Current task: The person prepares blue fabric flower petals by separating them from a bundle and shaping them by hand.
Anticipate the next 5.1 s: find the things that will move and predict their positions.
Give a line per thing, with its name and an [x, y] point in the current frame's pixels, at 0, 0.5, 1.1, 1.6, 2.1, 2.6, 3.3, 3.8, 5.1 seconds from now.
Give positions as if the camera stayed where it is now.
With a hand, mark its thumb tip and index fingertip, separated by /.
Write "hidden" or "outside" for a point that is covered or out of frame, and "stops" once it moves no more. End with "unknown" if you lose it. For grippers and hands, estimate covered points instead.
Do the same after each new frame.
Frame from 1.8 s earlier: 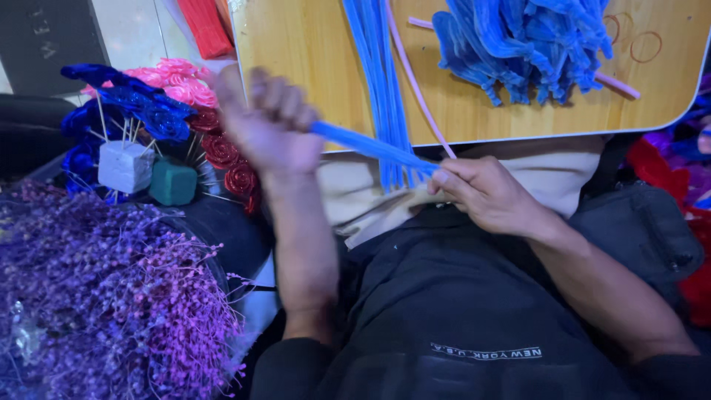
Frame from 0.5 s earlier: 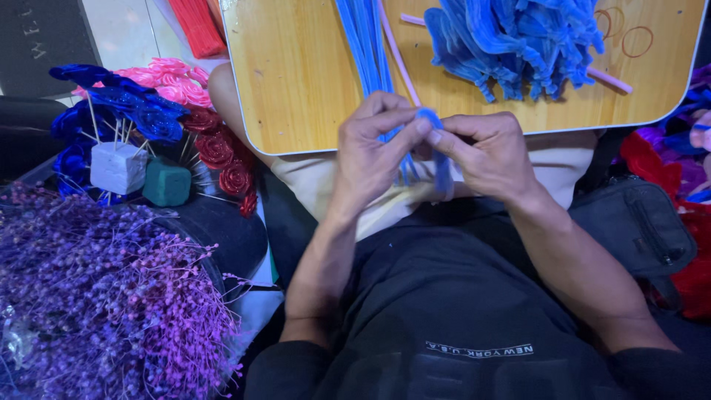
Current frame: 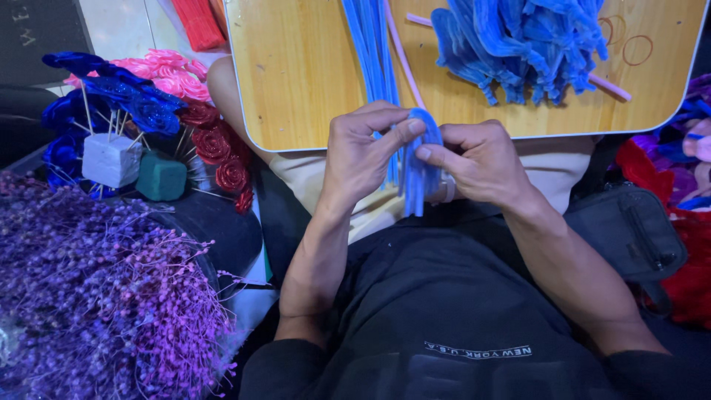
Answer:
blue pipe cleaner petal: [421, 158] [424, 148] [415, 140] [404, 137] [390, 135] [383, 150] [398, 157] [439, 187] [438, 158]
left hand: [424, 124]/[425, 117] [419, 112]/[415, 102] [394, 98]/[393, 107] [372, 101]/[375, 113] [341, 102]/[349, 112] [333, 105]/[346, 128] [391, 164]/[386, 146] [432, 191]/[432, 193] [428, 160]/[432, 161]
right hand: [424, 147]/[430, 158] [411, 149]/[426, 165] [406, 158]/[410, 176] [421, 156]/[432, 185] [430, 146]/[440, 182] [425, 167]/[440, 201] [431, 166]/[442, 203] [454, 172]/[462, 212] [428, 138]/[437, 151]

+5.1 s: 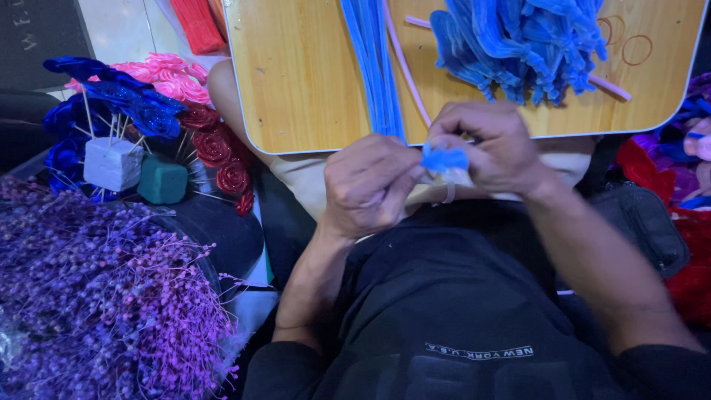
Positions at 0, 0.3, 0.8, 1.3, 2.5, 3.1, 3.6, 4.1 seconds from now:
blue pipe cleaner petal: [435, 160] [423, 140] [431, 152] [440, 133] [430, 132] [423, 139] [411, 181] [416, 182]
left hand: [426, 163]/[430, 164] [411, 142]/[413, 142] [420, 160]/[422, 157] [426, 147]/[431, 145] [426, 144]/[426, 138] [422, 147]/[421, 139] [414, 158]/[417, 148] [427, 184]/[431, 189]
right hand: [425, 140]/[435, 153] [422, 153]/[427, 160] [428, 153]/[428, 163] [429, 141]/[443, 145] [429, 151]/[427, 139] [434, 145]/[428, 132] [433, 140]/[431, 128] [442, 159]/[445, 143]

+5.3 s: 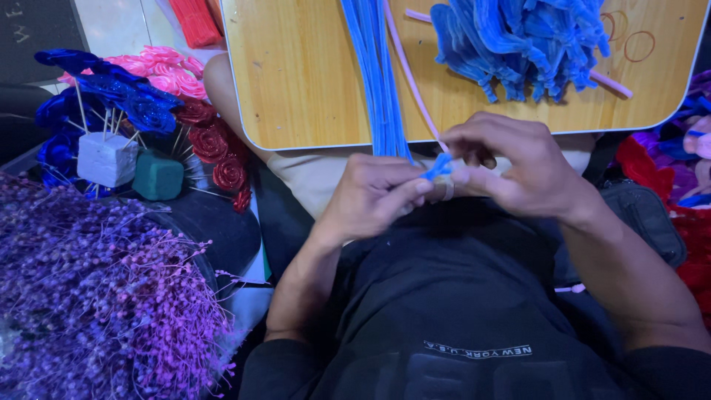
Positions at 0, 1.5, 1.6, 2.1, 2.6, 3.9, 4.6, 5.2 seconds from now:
blue pipe cleaner petal: [433, 171] [402, 112] [399, 96] [454, 111] [459, 119] [432, 169] [437, 173] [388, 130]
left hand: [433, 183]/[430, 197] [444, 162]/[442, 154] [439, 156]/[439, 152] [453, 180]/[440, 190] [443, 176]/[440, 195] [435, 155]/[442, 171] [452, 163]/[452, 174] [425, 133]/[421, 165]
right hand: [446, 170]/[447, 157] [442, 163]/[434, 188] [438, 164]/[433, 189] [435, 150]/[425, 146] [429, 139]/[421, 144] [431, 134]/[404, 145] [469, 110]/[433, 123] [415, 157]/[416, 188]

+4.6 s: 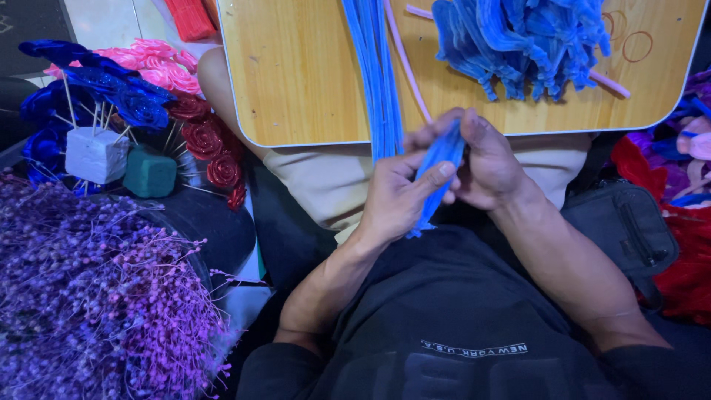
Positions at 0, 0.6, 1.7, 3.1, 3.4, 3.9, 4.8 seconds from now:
blue pipe cleaner petal: [438, 172] [389, 128] [414, 134] [426, 177] [427, 181] [411, 150] [395, 136]
left hand: [453, 162]/[453, 173] [427, 131]/[423, 164] [392, 94]/[388, 103] [408, 137]/[410, 139] [412, 134]/[415, 142] [394, 124]/[393, 126] [417, 132]/[413, 133]
right hand: [471, 109]/[434, 122] [415, 156]/[416, 186] [438, 162]/[438, 199] [419, 152]/[421, 145] [418, 155]/[418, 150] [423, 150]/[428, 128] [428, 153]/[437, 137]

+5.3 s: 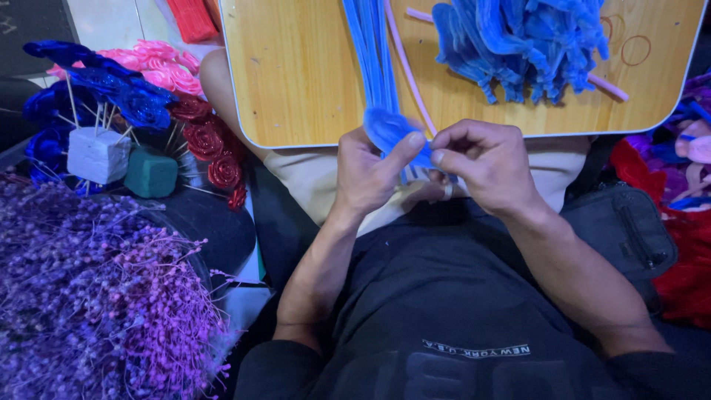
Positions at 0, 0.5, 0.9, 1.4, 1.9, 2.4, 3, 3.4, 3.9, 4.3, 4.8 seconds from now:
blue pipe cleaner petal: [398, 138] [421, 163] [420, 177] [416, 157] [407, 141] [401, 136] [403, 119] [438, 164] [431, 173] [421, 155] [389, 141]
left hand: [421, 137]/[415, 128] [408, 140]/[406, 144] [415, 146]/[410, 155] [417, 138]/[408, 148] [408, 124]/[399, 139] [419, 137]/[411, 148] [421, 149]/[413, 156] [438, 191]/[432, 195] [441, 198]/[411, 208] [427, 176]/[417, 184] [391, 123]/[399, 128]
right hand: [434, 155]/[434, 150] [423, 153]/[425, 134] [417, 165]/[419, 159] [433, 157]/[435, 145] [428, 162]/[429, 141] [427, 161]/[434, 144] [433, 146]/[436, 130] [423, 155]/[430, 155] [417, 144]/[426, 155] [438, 104]/[426, 140] [402, 169]/[406, 178]

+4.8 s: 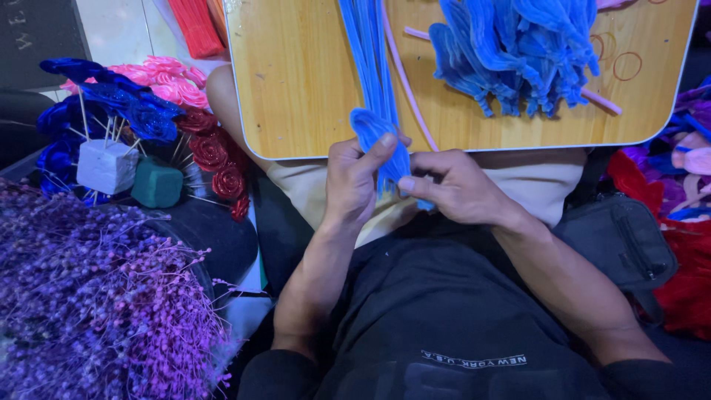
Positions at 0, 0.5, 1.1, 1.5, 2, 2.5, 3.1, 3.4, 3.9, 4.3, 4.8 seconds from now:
blue pipe cleaner petal: [388, 153] [401, 162] [518, 22] stops
small bunch of blue pipe cleaners: hidden hidden hidden [379, 91] [403, 100] [334, 103] [337, 103] [377, 110] [402, 120] [400, 127] [412, 120]
single blue pipe cleaner: hidden hidden hidden hidden hidden hidden [418, 104] [407, 115] [384, 131] [388, 133] [376, 147]
left hand: [389, 136]/[397, 140] [402, 123]/[397, 161] [379, 110]/[365, 104] [367, 108]/[362, 102] [367, 100]/[356, 88] [347, 109]/[352, 110] [344, 104]/[355, 108] [382, 128]/[383, 122] [395, 140]/[388, 136] [396, 144]/[389, 137] [405, 154]/[399, 145]
right hand: [400, 180]/[405, 188] [401, 191]/[417, 207] [526, 47]/[569, 22] [380, 112]/[392, 105] [401, 104]/[400, 96] [379, 109]/[382, 106] [411, 88]/[410, 84] [412, 122]/[403, 109] [416, 139]/[411, 125] [411, 151]/[392, 99] [396, 150]/[367, 144]

